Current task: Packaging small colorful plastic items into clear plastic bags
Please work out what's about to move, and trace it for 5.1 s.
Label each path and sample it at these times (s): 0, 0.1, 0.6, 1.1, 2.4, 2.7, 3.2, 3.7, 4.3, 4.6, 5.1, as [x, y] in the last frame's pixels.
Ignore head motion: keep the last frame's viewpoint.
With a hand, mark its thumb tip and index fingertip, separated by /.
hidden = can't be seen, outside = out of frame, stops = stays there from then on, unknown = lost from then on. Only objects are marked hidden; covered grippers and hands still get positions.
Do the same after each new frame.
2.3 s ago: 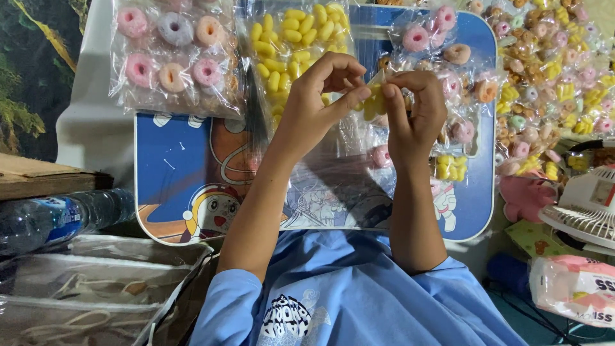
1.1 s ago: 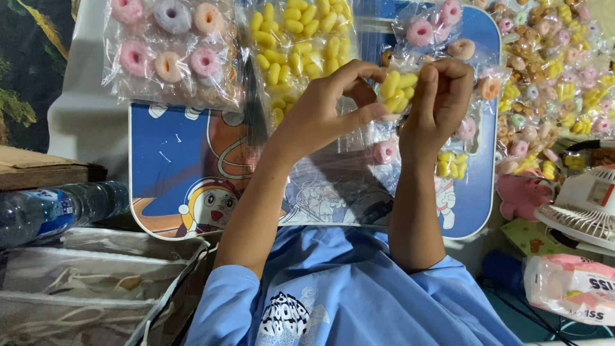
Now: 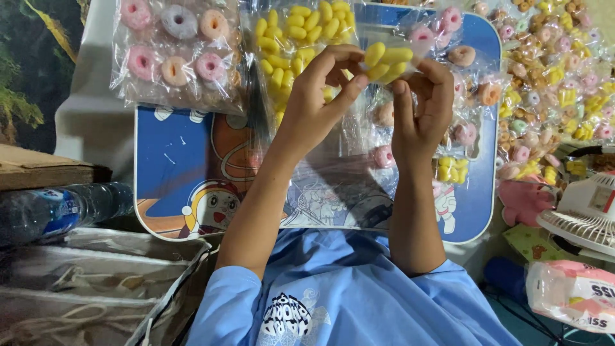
left hand: [364, 80]/[368, 58] [364, 80]/[366, 61] [358, 82]/[362, 70] [359, 76]/[362, 71] [366, 83]/[361, 68] [366, 84]/[360, 73] [364, 76]/[358, 75] [357, 75]/[351, 60] [351, 81]/[346, 50] [350, 83]/[344, 51] [353, 89]/[354, 59]
right hand: [402, 84]/[415, 63] [402, 82]/[417, 64] [406, 81]/[417, 63] [404, 81]/[415, 65] [412, 78]/[425, 62] [410, 80]/[422, 64] [400, 81]/[417, 65] [393, 86]/[413, 69] [387, 93]/[404, 83] [393, 87]/[408, 75] [404, 79]/[421, 65]

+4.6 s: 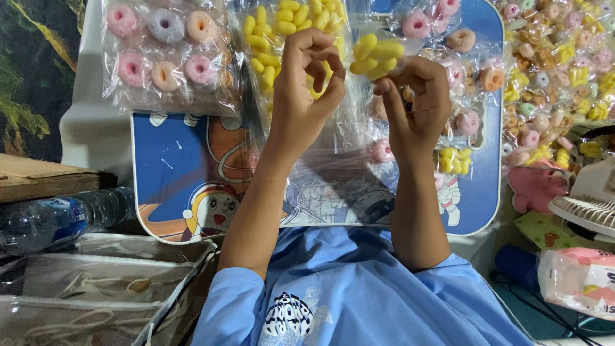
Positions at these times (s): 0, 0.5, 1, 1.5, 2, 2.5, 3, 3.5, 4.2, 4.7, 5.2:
small clear packet of yellow beads: [377, 57] [378, 55] [379, 54] [365, 54] [354, 61] [352, 70] [355, 83] [366, 93] [349, 61] [375, 65] [356, 69]
left hand: [338, 79]/[329, 46] [343, 85]/[340, 54] [350, 79]/[347, 37] [358, 79]/[351, 45] [357, 78]/[349, 51] [349, 74]/[349, 56] [356, 85]/[354, 46] [365, 92]/[364, 56] [351, 74]/[330, 39] [358, 75]/[352, 48] [357, 74]/[353, 53]
right hand: [384, 80]/[399, 67] [395, 71]/[412, 55] [399, 67]/[406, 57] [379, 76]/[393, 53] [374, 80]/[386, 53] [372, 81]/[380, 65] [378, 77]/[382, 65] [399, 72]/[393, 74] [342, 102]/[361, 66] [383, 73]/[395, 48] [373, 79]/[387, 57]

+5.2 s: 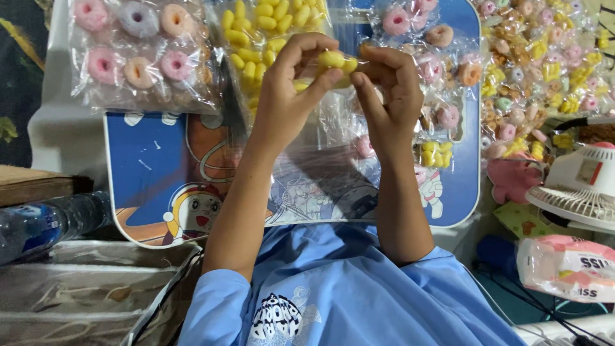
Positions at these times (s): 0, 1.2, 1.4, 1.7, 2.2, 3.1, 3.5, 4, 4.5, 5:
small clear packet of yellow beads: [337, 66] [396, 55] [401, 114] [352, 179] [334, 156] [334, 158] [332, 155] [326, 155] [328, 144] [334, 145]
large clear bag of yellow bead packets: [280, 60] [280, 60] [280, 60] [280, 60] [290, 113] [291, 118] [289, 115] [288, 115] [290, 117] [292, 118]
left hand: [339, 71]/[335, 49] [173, 96]/[240, 79] [236, 166]/[272, 189] [303, 173]/[307, 141] [329, 171]/[323, 136] [327, 164]/[317, 132] [312, 153]/[297, 129] [307, 150]/[296, 130] [340, 165]/[317, 124] [347, 164]/[327, 119]
right hand: [355, 76]/[368, 53] [413, 73]/[421, 76] [415, 129]/[432, 124] [370, 193]/[377, 184] [348, 173]/[347, 167] [334, 229]/[322, 190] [330, 222]/[320, 183] [329, 212]/[323, 174] [314, 204]/[321, 161] [304, 208]/[314, 165]

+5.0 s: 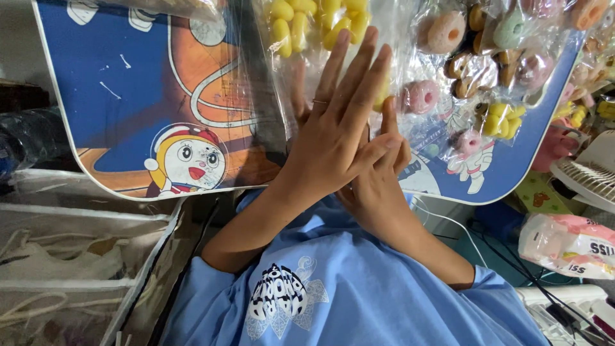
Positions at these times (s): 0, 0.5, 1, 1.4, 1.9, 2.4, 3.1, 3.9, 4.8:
small clear packet of yellow beads: [381, 94] [382, 60] [383, 37] [383, 37] [387, 21] [389, 25] [392, 9] [396, 5] [385, 6]
large clear bag of yellow bead packets: [330, 44] [329, 45] [326, 44] [318, 44] [326, 40] [334, 34] [337, 32] [338, 26] outside
left hand: [400, 129]/[388, 56] [401, 125]/[380, 59] [389, 125]/[375, 67] [387, 140]/[381, 69] [387, 142]/[378, 69] [382, 149]/[380, 74] [385, 150]/[376, 67] [385, 147]/[374, 66] [386, 140]/[385, 80]
right hand: [325, 171]/[350, 120] [335, 145]/[349, 92] [349, 134]/[346, 88] [335, 151]/[343, 95] [336, 126]/[353, 73] [325, 133]/[347, 75] [334, 98]/[345, 37] [324, 87]/[368, 24] [485, 124]/[537, 116]

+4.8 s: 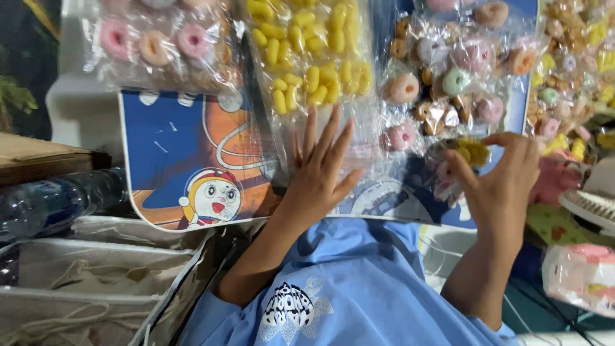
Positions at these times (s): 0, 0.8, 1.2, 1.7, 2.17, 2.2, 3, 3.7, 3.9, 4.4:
small clear packet of yellow beads: [472, 151] [501, 145] [495, 136] [419, 96] [388, 92] [388, 92] [384, 87] [384, 86] [386, 83] [394, 84]
left hand: [365, 170]/[351, 124] [365, 216]/[378, 189] [372, 216]/[386, 187] [407, 125]/[410, 87] [379, 111]/[378, 82] [379, 111]/[378, 84] [379, 107]/[376, 79] [378, 108]/[377, 76] [373, 103]/[370, 74] [371, 108]/[371, 77]
right hand: [448, 154]/[489, 144] [520, 147]/[533, 127] [526, 133]/[525, 117] [455, 91]/[458, 88] [404, 104]/[411, 78] [404, 102]/[410, 77] [402, 95]/[407, 79] [406, 99]/[414, 84] [405, 99]/[423, 69] [392, 103]/[409, 78]

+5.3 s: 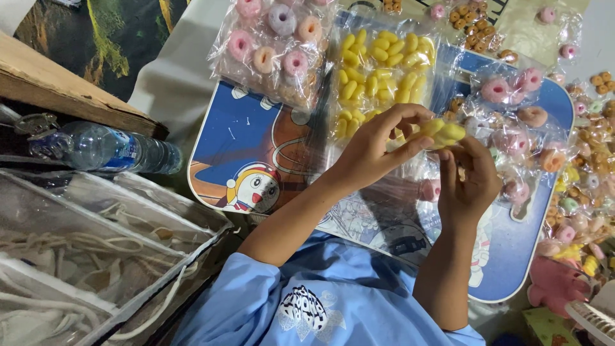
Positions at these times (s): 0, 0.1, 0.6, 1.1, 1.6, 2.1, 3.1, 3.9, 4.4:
small clear packet of yellow beads: [442, 133] [446, 131] [444, 126] [438, 135] [433, 143] [428, 142] [419, 145] [418, 141] [441, 136]
left hand: [432, 142]/[431, 115] [433, 145]/[431, 114] [430, 141]/[429, 116] [428, 141]/[428, 121] [430, 144]/[429, 129] [428, 141]/[429, 127] [434, 144]/[438, 138] [427, 131]/[425, 131] [428, 135]/[431, 118]
right hand: [447, 148]/[460, 136] [450, 149]/[465, 134] [444, 149]/[477, 125] [441, 150]/[476, 126] [447, 153]/[466, 130] [437, 153]/[452, 142] [436, 146]/[437, 147] [439, 149]/[441, 146] [467, 149]/[471, 144]

